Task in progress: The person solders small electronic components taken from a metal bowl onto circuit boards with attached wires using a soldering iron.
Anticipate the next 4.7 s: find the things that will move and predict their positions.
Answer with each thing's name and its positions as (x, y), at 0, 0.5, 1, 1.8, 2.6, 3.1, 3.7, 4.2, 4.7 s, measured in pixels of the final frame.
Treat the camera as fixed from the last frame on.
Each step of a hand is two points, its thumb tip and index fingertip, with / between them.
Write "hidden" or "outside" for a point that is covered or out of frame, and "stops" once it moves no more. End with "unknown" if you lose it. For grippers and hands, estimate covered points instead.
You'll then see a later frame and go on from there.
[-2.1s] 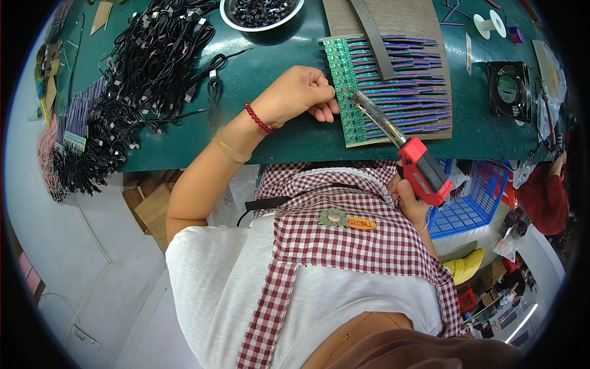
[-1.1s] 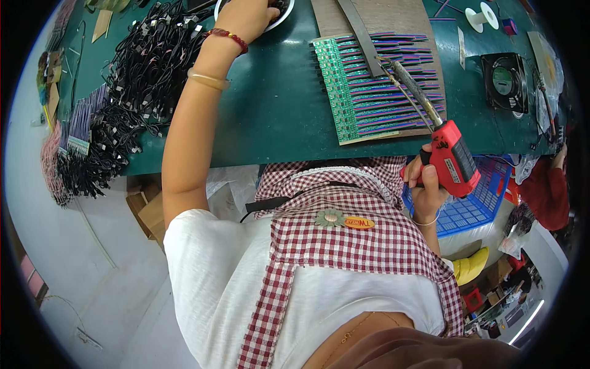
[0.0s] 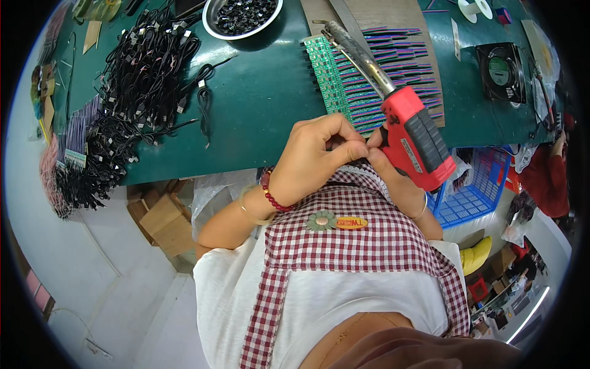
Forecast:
red soldering gun: (406, 117) (382, 113) (423, 146) (408, 152) (406, 155) (419, 156) (434, 154) (440, 150) (446, 136)
left hand: (361, 148)/(355, 145) (346, 145)/(343, 142) (320, 99)/(317, 104) (319, 99)/(317, 104) (322, 99)/(316, 105) (322, 98)/(314, 105) (247, 2)/(236, 2) (252, 6)/(243, 4) (308, 67)/(319, 65)
right hand: (370, 153)/(375, 137) (363, 152)/(370, 135) (407, 170)/(406, 147) (394, 178)/(395, 162) (392, 181)/(393, 166) (401, 180)/(402, 158) (416, 177)/(415, 153) (423, 173)/(419, 150) (421, 163)/(418, 137)

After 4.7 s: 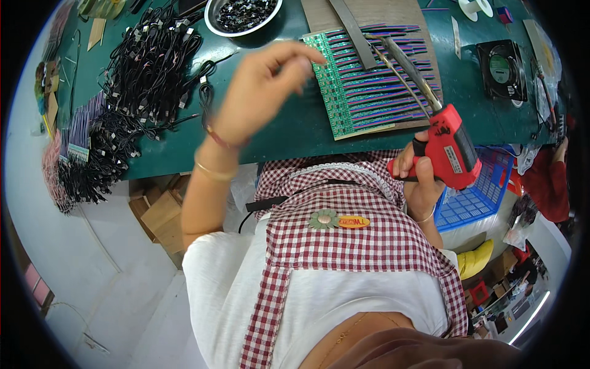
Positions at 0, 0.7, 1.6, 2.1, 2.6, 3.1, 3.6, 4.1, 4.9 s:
red soldering gun: (446, 131) (380, 108) (409, 156) (407, 155) (409, 156) (406, 158) (407, 156) (417, 159) (530, 137)
left hand: (305, 62)/(317, 61) (343, 147)/(341, 142) (321, 102)/(313, 109) (323, 101)/(314, 109) (323, 101)/(314, 109) (323, 101)/(314, 109) (323, 101)/(315, 109) (322, 102)/(314, 109) (304, 101)/(299, 106)
right hand: (421, 159)/(418, 133) (356, 147)/(364, 129) (394, 183)/(394, 163) (393, 182)/(395, 161) (393, 182)/(392, 171) (393, 182)/(394, 177) (394, 181)/(393, 171) (398, 184)/(397, 173) (522, 135)/(515, 135)

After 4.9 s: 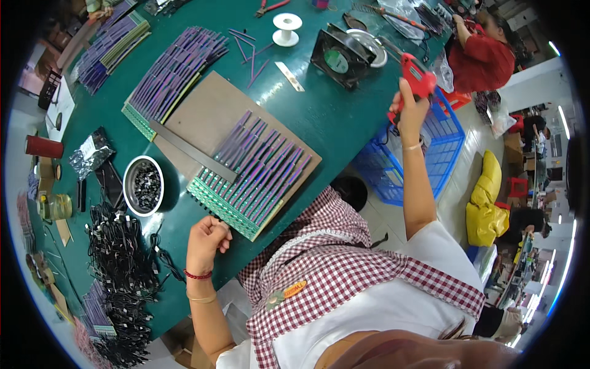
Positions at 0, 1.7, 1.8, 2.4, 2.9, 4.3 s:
red soldering gun: (412, 72) (433, 85) (432, 85) (251, 195) (265, 196) (328, 204)
small black electronic component: hidden hidden hidden (255, 227) (268, 234) hidden
left hand: (224, 223)/(223, 229) (145, 185)/(141, 186) (146, 186)/(142, 187) (249, 230)/(244, 226) (264, 240)/(263, 238) (239, 220)/(239, 226)
right hand: (404, 81)/(400, 86) (419, 99)/(419, 93) (417, 101)/(417, 94) (262, 234)/(255, 205) (275, 233)/(271, 222) (333, 229)/(327, 224)

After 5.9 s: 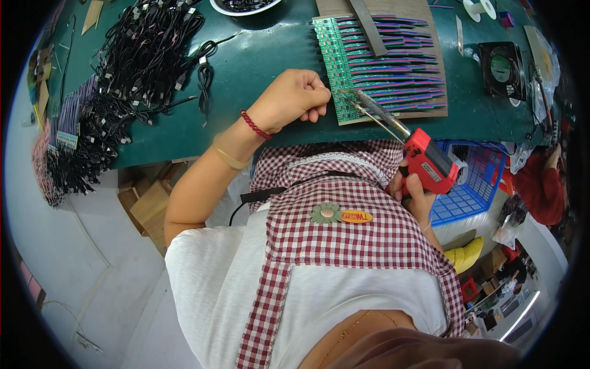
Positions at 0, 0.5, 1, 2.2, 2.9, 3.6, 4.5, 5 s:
red soldering gun: (420, 150) (416, 151) (414, 152) (491, 167) (536, 147) (534, 188) (395, 118) (382, 113)
left hand: (329, 94)/(322, 100) (329, 94)/(322, 100) (330, 94)/(323, 99) (333, 93)/(326, 100) (324, 91)/(318, 99) outside (356, 136)/(356, 139) (351, 143)/(348, 144)
right hand: (410, 174)/(403, 164) (405, 174)/(398, 180) (401, 176)/(396, 180) (472, 185)/(467, 159) (525, 141)/(522, 142) (527, 182)/(527, 168) (360, 153)/(380, 121) (363, 146)/(376, 119)

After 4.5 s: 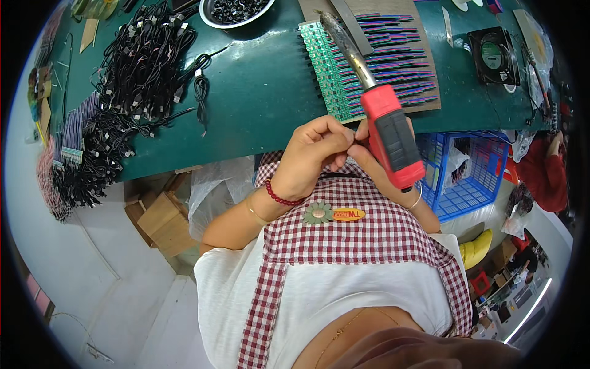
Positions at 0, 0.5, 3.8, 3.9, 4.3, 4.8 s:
red soldering gun: (384, 114) (371, 111) (414, 155) (421, 153) (414, 147) (422, 142)
left hand: (347, 135)/(348, 139) (343, 143)/(341, 144) (320, 106)/(316, 111) (320, 106)/(316, 111) (321, 97)/(315, 106) (278, 43)/(281, 48)
right hand: (353, 151)/(369, 119) (356, 145)/(366, 117) (400, 181)/(401, 162) (406, 179)/(405, 159) (400, 175)/(399, 158) (409, 168)/(406, 148)

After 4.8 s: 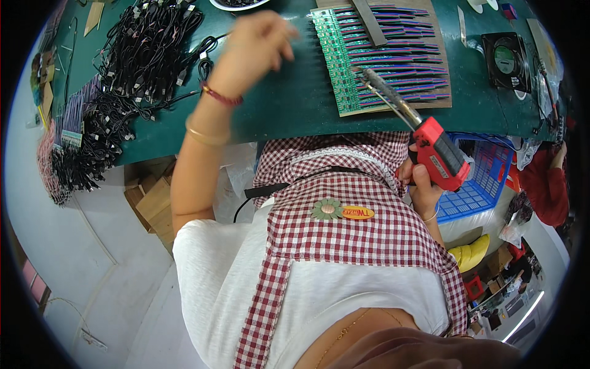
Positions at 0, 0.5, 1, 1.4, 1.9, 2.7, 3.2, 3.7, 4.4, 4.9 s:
red soldering gun: (431, 140) (448, 139) (458, 133) (445, 113) (414, 110) (430, 143) (426, 156) (417, 158) stops
left hand: (287, 28)/(290, 34) outside outside (335, 85)/(338, 84) (369, 151)/(363, 142) (333, 102)/(329, 107) stops
right hand: (416, 165)/(414, 145) (431, 163)/(426, 139) (441, 156)/(435, 132) (409, 143)/(419, 117) (375, 151)/(382, 121) (412, 169)/(410, 144) (411, 179)/(406, 176) (403, 184)/(404, 165) (399, 184)/(398, 175) (401, 184)/(400, 175)

